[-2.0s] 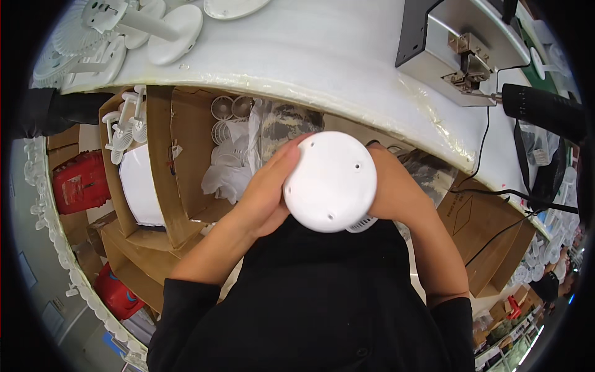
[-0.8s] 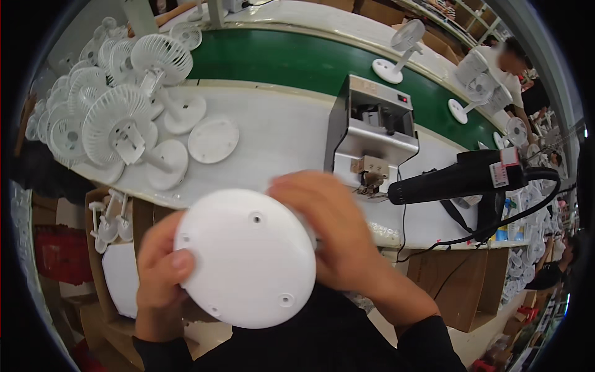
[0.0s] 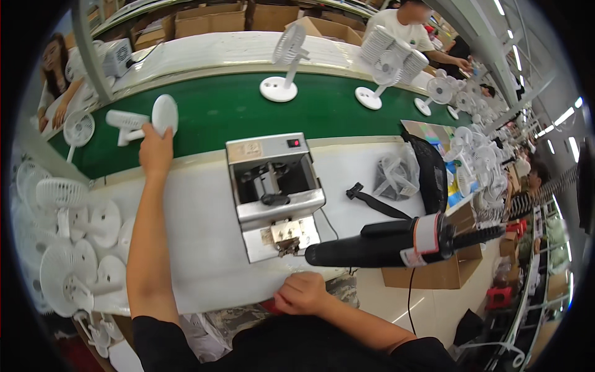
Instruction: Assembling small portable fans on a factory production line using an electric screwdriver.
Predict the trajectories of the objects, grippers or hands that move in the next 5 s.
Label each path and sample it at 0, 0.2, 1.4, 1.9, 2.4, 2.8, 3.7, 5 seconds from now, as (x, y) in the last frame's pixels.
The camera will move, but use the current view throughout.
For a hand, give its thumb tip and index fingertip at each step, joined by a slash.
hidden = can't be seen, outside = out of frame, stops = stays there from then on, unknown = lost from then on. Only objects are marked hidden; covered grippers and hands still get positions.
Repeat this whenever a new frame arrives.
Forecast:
small white desk fan: (288, 65) (288, 65) (212, 50) (199, 119) (232, 360) (231, 328) (283, 300) (290, 303)
black electric screwdriver: (386, 245) (386, 245) (386, 245) (386, 245) (386, 245) (386, 245) (386, 245) (402, 222)
left hand: (168, 129)/(155, 131) (161, 112)/(147, 117) (175, 48)/(187, 46) unknown
right hand: (282, 287)/(288, 292) (279, 292)/(285, 296) (275, 283)/(283, 286) (257, 272)/(268, 276) (197, 327)/(187, 311) (225, 312)/(218, 300) (425, 230)/(422, 170) (525, 180)/(461, 112)

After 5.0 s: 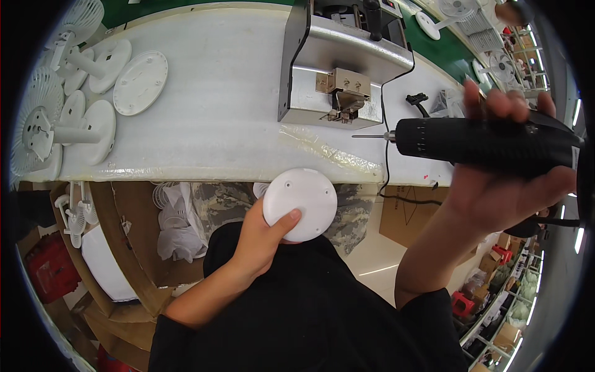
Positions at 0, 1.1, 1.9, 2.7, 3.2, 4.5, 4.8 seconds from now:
small white desk fan: (298, 205) (304, 206) (307, 206) (303, 202) (302, 208) hidden (306, 222)
black electric screwdriver: (488, 142) (480, 112) (450, 209) (452, 200) (515, 124) (501, 139) (487, 124)
left hand: (298, 215)/(293, 195) (300, 211)/(294, 191) (303, 213)/(293, 192) (252, 186)/(283, 180) (263, 194)/(287, 190) unknown
right hand: (576, 186)/(549, 87) (554, 135)/(512, 52) (524, 250)/(510, 146) (545, 258)/(546, 136) (576, 149)/(546, 64) (549, 207)/(531, 78) (532, 193)/(512, 108)

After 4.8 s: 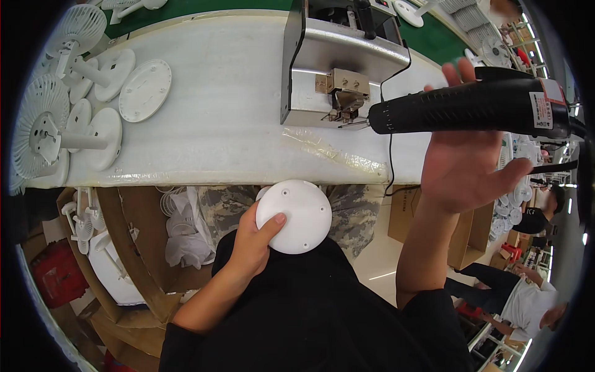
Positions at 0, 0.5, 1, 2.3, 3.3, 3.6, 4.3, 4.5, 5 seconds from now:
small white desk fan: (293, 217) (280, 250) (283, 254) (281, 255) (260, 305) (256, 299) (241, 249) (248, 273) (201, 280)
left hand: (282, 218)/(284, 199) (222, 225)/(251, 233) (244, 215)/(269, 212) (237, 250)/(246, 214) (263, 225)/(253, 184) (267, 227)/(263, 184) (225, 178)/(203, 111) (218, 160)/(214, 107) (221, 136)/(236, 138)
right hand: (527, 173)/(492, 82) (310, 249)/(301, 234) (314, 259)/(305, 241) (310, 249)/(306, 236) (276, 220)/(278, 182) (270, 215)/(271, 182) (296, 154)/(303, 116) (293, 147)/(295, 117) (273, 174)/(272, 144)

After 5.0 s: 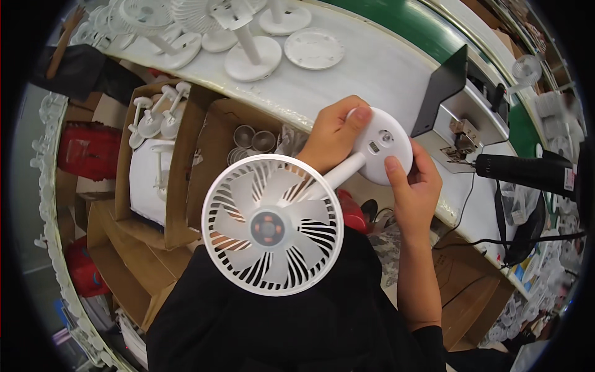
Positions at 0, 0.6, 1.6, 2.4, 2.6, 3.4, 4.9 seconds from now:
small white desk fan: (307, 197) (339, 100) (381, 30) outside outside stops
small white desk fan: (521, 77) (521, 77) (521, 77) (521, 77) (521, 77) (521, 77) (493, 65)
left hand: (364, 113)/(367, 123) (328, 145)/(342, 130) (334, 76)/(343, 78) (362, 11)/(363, 16) (368, 14)/(366, 14) (378, 23)/(384, 30) (465, 92)/(479, 86)
right hand: (389, 160)/(394, 142) (373, 144)/(360, 138) (382, 175)/(380, 169) (377, 177)/(379, 174) (376, 176)/(378, 173) (375, 182)/(377, 178) (352, 188)/(357, 190)

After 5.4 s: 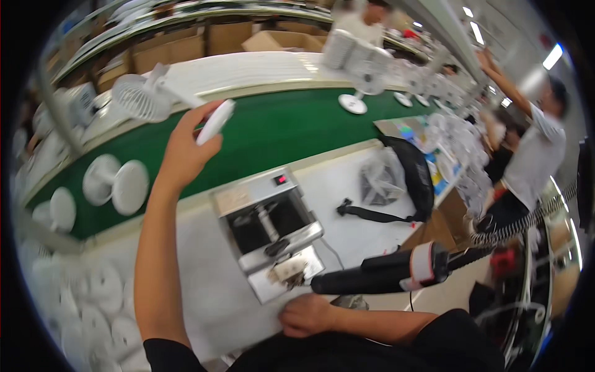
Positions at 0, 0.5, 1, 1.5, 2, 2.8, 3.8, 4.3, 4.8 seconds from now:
small white desk fan: (175, 100) outside outside outside (302, 339) (300, 337) (304, 335) (303, 333) (302, 339)
black electric screwdriver: (383, 273) (383, 273) (383, 273) (383, 273) (387, 268) (385, 280) (388, 325) (388, 299) (373, 255)
left hand: (217, 143)/(221, 108) outside/(174, 324) outside/(278, 368) outside/(282, 349) (295, 337)/(291, 323) (292, 334)/(294, 322) (289, 335)/(295, 318) (270, 337)/(290, 315) (280, 337)/(290, 320)
right hand: (285, 322)/(286, 319) (310, 313)/(295, 305) (338, 367)/(305, 357) (326, 351)/(305, 330) (405, 245)/(381, 176) (414, 238)/(386, 207) (448, 313)/(415, 278) (457, 282)/(417, 242) (388, 232)/(357, 200)

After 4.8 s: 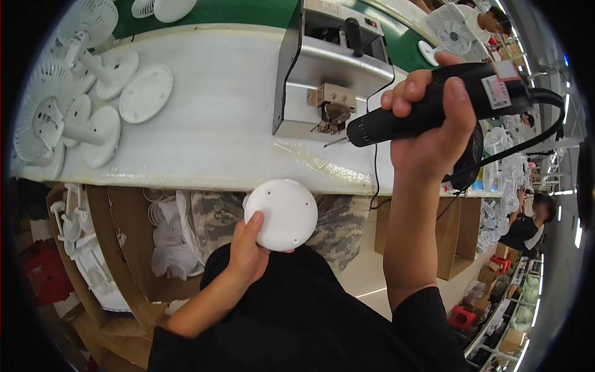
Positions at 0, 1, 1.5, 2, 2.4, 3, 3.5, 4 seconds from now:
small white desk fan: (280, 215) (238, 240) (232, 252) (218, 243) (221, 218) (257, 220) (266, 215) (271, 221)
black electric screwdriver: (437, 104) (445, 115) stops
left hand: (254, 210)/(273, 203) (219, 240)/(226, 217) (207, 257)/(215, 230) (265, 297)/(258, 274) (242, 277)/(226, 240) (206, 237)/(181, 190) (260, 272)/(237, 230) (265, 255)/(244, 213)
right hand: (461, 86)/(438, 49) (386, 160)/(386, 135) (256, 237)/(253, 240) (241, 264)/(246, 262) (256, 249)/(251, 241) (274, 218)/(256, 212) (276, 214)/(251, 213) (278, 212)/(249, 207)

